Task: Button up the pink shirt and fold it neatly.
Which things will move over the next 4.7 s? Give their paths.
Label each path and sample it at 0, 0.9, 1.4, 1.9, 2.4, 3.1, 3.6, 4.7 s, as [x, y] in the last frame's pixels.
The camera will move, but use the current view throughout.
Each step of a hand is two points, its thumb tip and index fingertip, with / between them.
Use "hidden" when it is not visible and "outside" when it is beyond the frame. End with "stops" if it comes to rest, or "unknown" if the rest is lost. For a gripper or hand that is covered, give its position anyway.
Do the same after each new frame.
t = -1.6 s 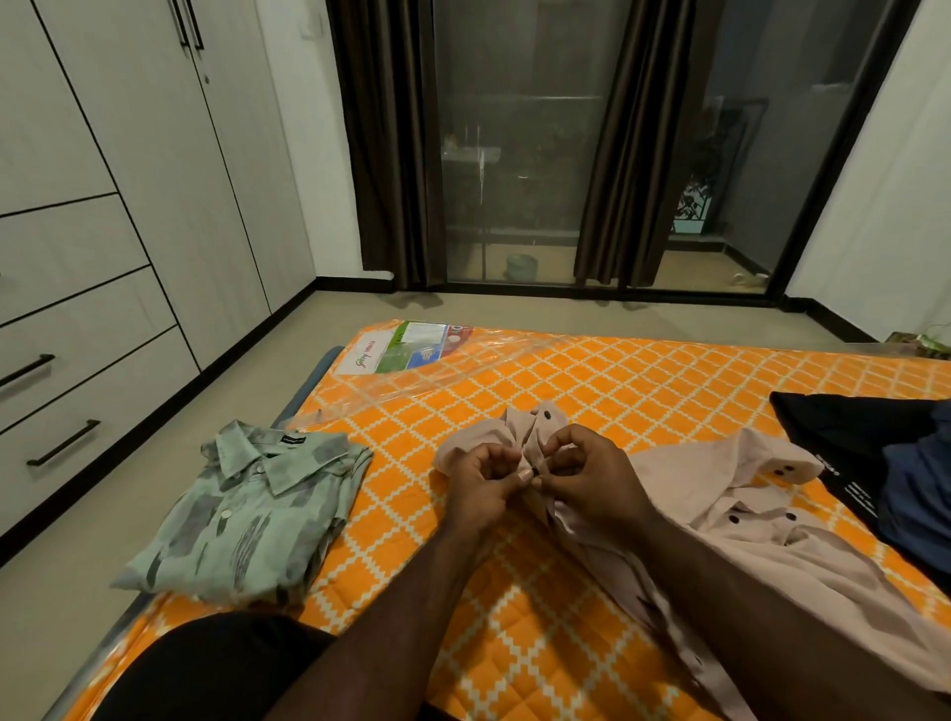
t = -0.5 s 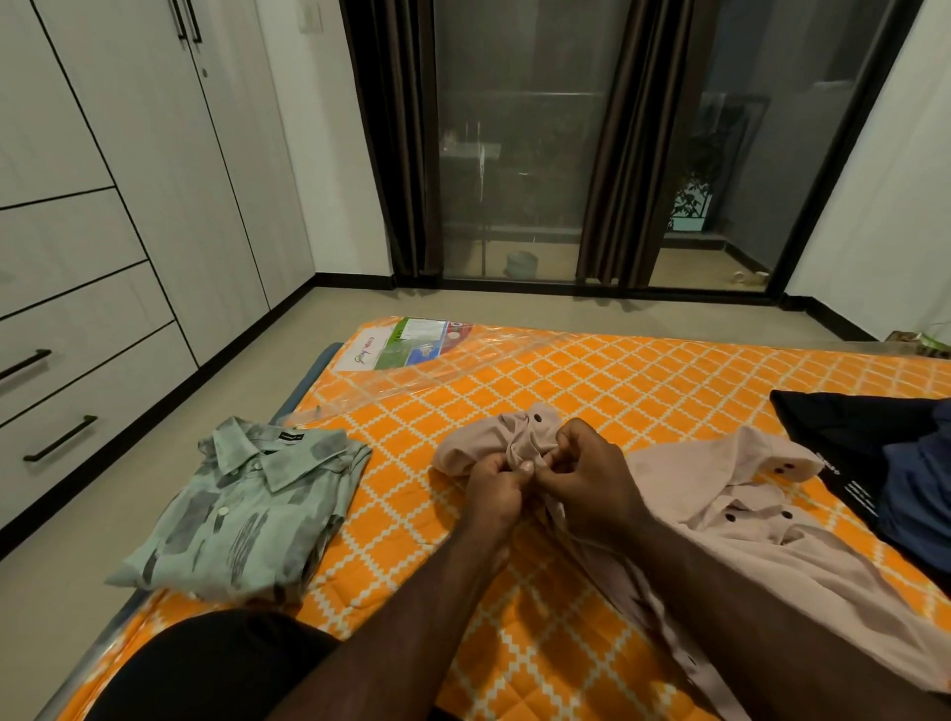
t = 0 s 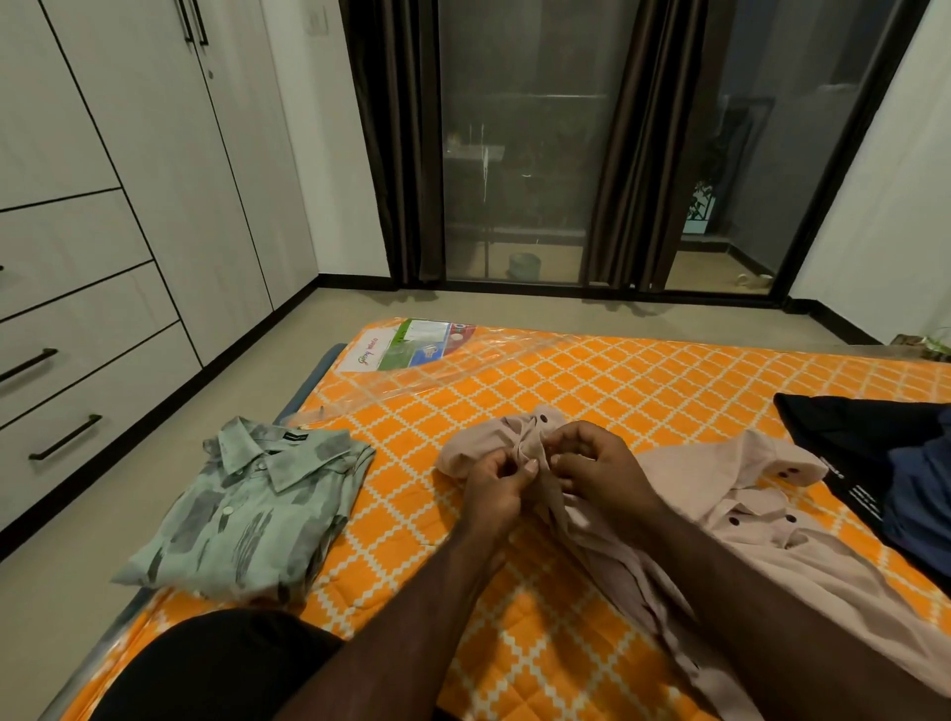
pink button-up shirt: [698, 505] [699, 506] [704, 502] [701, 508] [590, 534] [580, 545] [583, 552] [584, 552]
left hand: [533, 465]/[541, 461] [532, 458]/[539, 466] [559, 518]/[559, 486] [528, 507]/[539, 506] [509, 411]/[528, 413] [517, 473]/[516, 484] [523, 479]/[521, 445] [526, 475]/[527, 459]
right hand: [554, 462]/[550, 450] [550, 470]/[566, 462] [557, 461]/[571, 455] [561, 513]/[573, 506] [559, 410]/[567, 431] [555, 457]/[566, 475] [548, 476]/[557, 487] [543, 485]/[539, 477]

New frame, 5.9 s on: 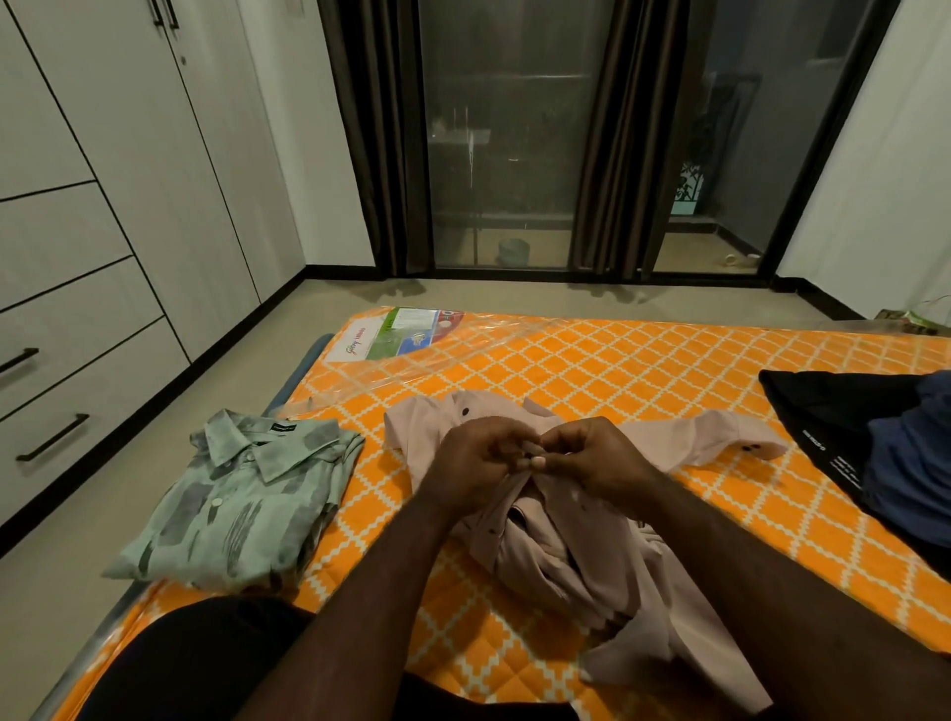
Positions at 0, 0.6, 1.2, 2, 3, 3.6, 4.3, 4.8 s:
left hand: [522, 457]/[532, 433] [511, 438]/[505, 443] [525, 441]/[529, 429] [548, 473]/[528, 468] [524, 452]/[527, 456] [548, 478]/[549, 466] [526, 471]/[536, 458] [534, 464]/[533, 451]
right hand: [534, 462]/[530, 458] [522, 446]/[519, 440] [541, 441]/[529, 430] [583, 410]/[566, 428] [566, 481]/[561, 472] [557, 472]/[559, 444] [551, 462]/[555, 433] [546, 450]/[559, 434]

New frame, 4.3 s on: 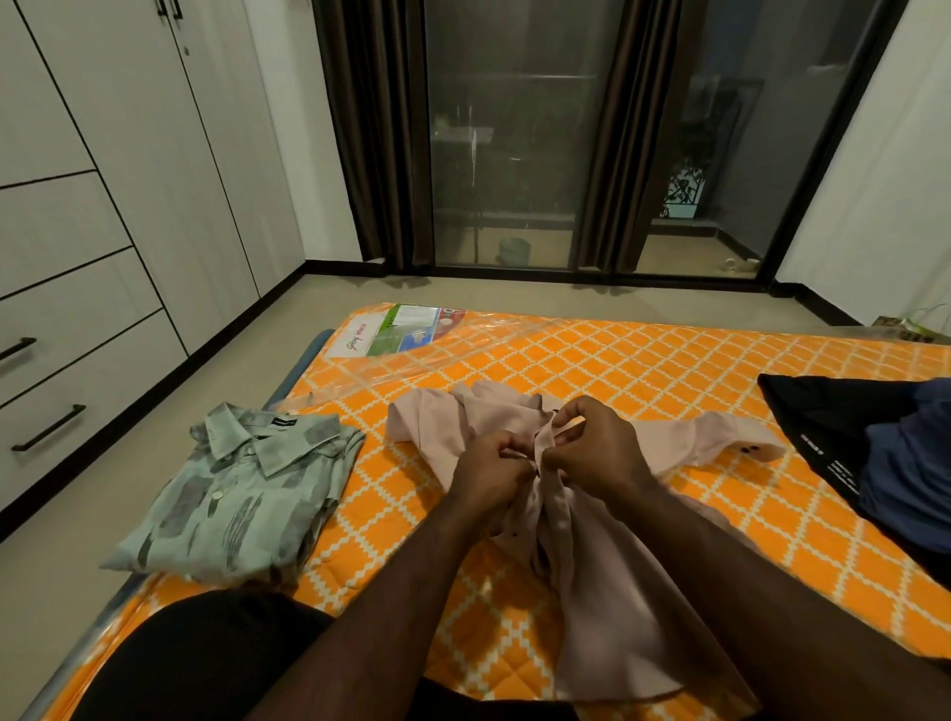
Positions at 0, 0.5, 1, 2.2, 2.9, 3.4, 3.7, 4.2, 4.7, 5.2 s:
pink button-up shirt: [580, 528] [577, 527] [575, 529] [574, 524] [576, 524] [577, 528] [571, 531] [560, 531] [570, 526] [568, 527]
left hand: [527, 469]/[538, 457] [536, 463]/[535, 450] [534, 461]/[533, 447] [538, 462]/[545, 463] [530, 456]/[548, 453] [541, 460]/[543, 450] [536, 446]/[536, 461] [519, 444]/[537, 451] [535, 451]/[527, 446] [521, 427]/[529, 433]
right hand: [553, 462]/[557, 432] [548, 450]/[561, 434] [550, 446]/[561, 422] [546, 453]/[553, 420] [552, 444]/[559, 424] [540, 452]/[552, 436] [547, 448]/[563, 447] [529, 448]/[529, 450] [577, 432]/[565, 422] [540, 430]/[529, 422]

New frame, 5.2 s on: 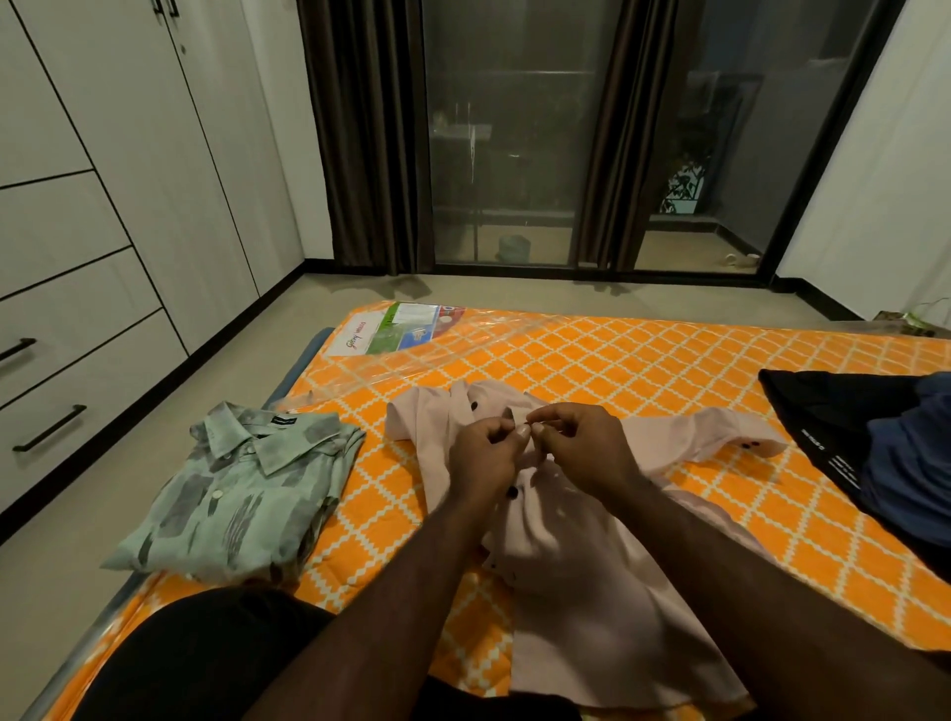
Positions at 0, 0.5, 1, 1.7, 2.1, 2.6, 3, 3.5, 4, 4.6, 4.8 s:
pink button-up shirt: [568, 523] [568, 525] [595, 512] [572, 516] stops
left hand: [521, 424]/[529, 430] [528, 425]/[545, 430] [559, 504]/[531, 496] [523, 448]/[537, 461] [537, 506]/[545, 464] [541, 481]/[531, 471] [556, 493]/[553, 475] [542, 491]/[546, 475] [537, 476]/[542, 465] [533, 475]/[526, 462] [538, 480]/[539, 474]
right hand: [539, 427]/[529, 419] [541, 426]/[532, 424] [605, 375]/[593, 369] [549, 475]/[534, 474] [564, 480]/[542, 472] [557, 484]/[547, 483] [574, 475]/[555, 473] [549, 474]/[556, 477] [544, 461]/[565, 486] [546, 478]/[551, 487] [545, 480]/[548, 485]

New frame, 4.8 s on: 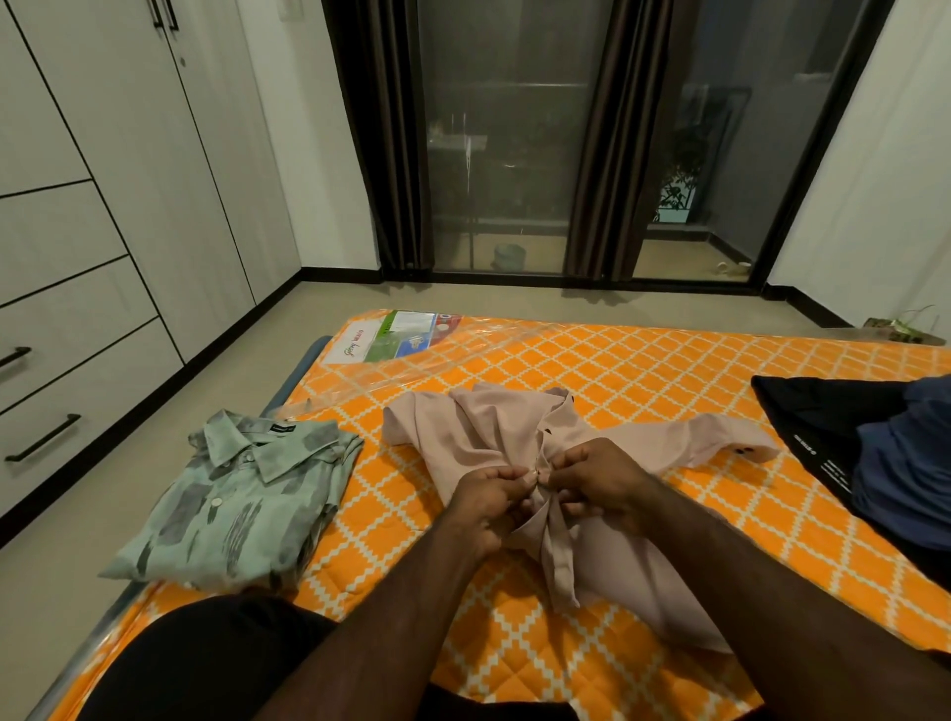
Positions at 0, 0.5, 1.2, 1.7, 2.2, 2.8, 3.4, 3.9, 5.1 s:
pink button-up shirt: [572, 525] [569, 519] [566, 522] [570, 519] [561, 523] [584, 527] [576, 543] [569, 532] [565, 558]
left hand: [536, 486]/[537, 479] [522, 466]/[539, 477] [529, 459]/[544, 463] [534, 459]/[529, 460] [512, 458]/[529, 462] [532, 490]/[538, 451] [476, 426]/[472, 430] [494, 446]/[495, 441] [534, 463]/[507, 490]
right hand: [543, 485]/[546, 491] [538, 467]/[544, 477] [536, 469]/[532, 463] [545, 467]/[557, 451] [527, 464]/[546, 455] [572, 479]/[565, 468] [508, 508]/[504, 495] [536, 467]/[534, 420] [573, 442]/[566, 417]

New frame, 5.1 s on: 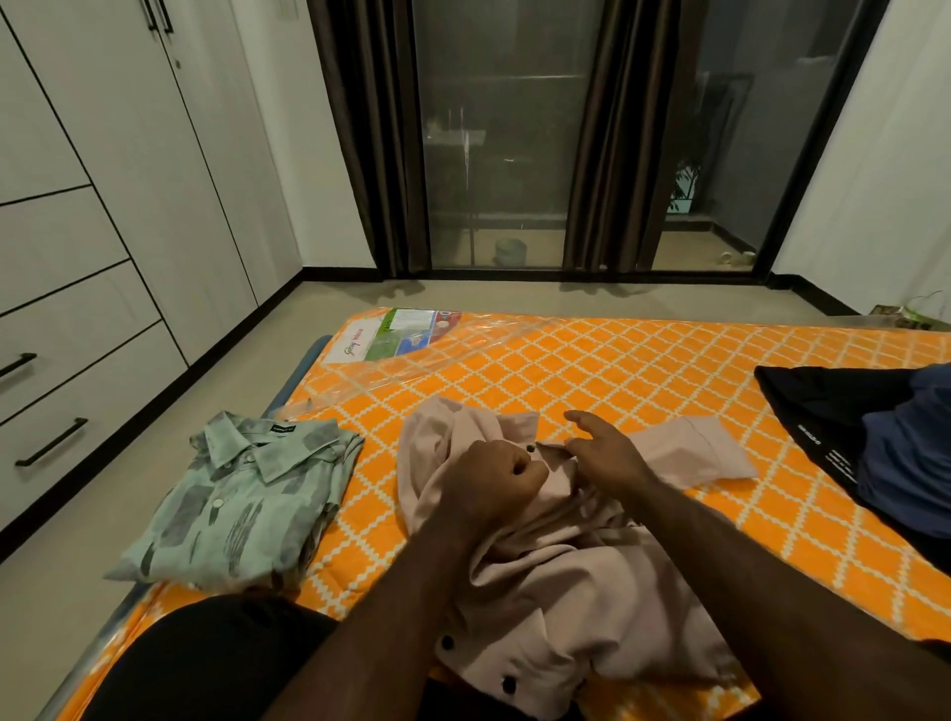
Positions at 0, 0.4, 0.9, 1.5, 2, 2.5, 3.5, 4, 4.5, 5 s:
pink button-up shirt: [565, 553] [566, 556] [566, 555] [563, 555] [558, 546] [560, 529] [544, 540] [540, 558] [539, 563] [540, 507]
left hand: [532, 459]/[505, 486] [514, 445]/[506, 439] [497, 471]/[502, 474] [512, 448]/[486, 446] [479, 443]/[452, 419] [494, 439]/[484, 399] [475, 384]/[465, 377] [415, 458]/[413, 451] [414, 451]/[412, 459] [441, 372]/[448, 386]
right hand: [572, 437]/[565, 412] [537, 466]/[538, 474] [555, 445]/[551, 448] [580, 476]/[595, 479] [583, 422]/[562, 414] [601, 365]/[578, 347] [560, 462]/[528, 411] [555, 483]/[540, 480] [553, 519]/[543, 520] [586, 393]/[578, 394]

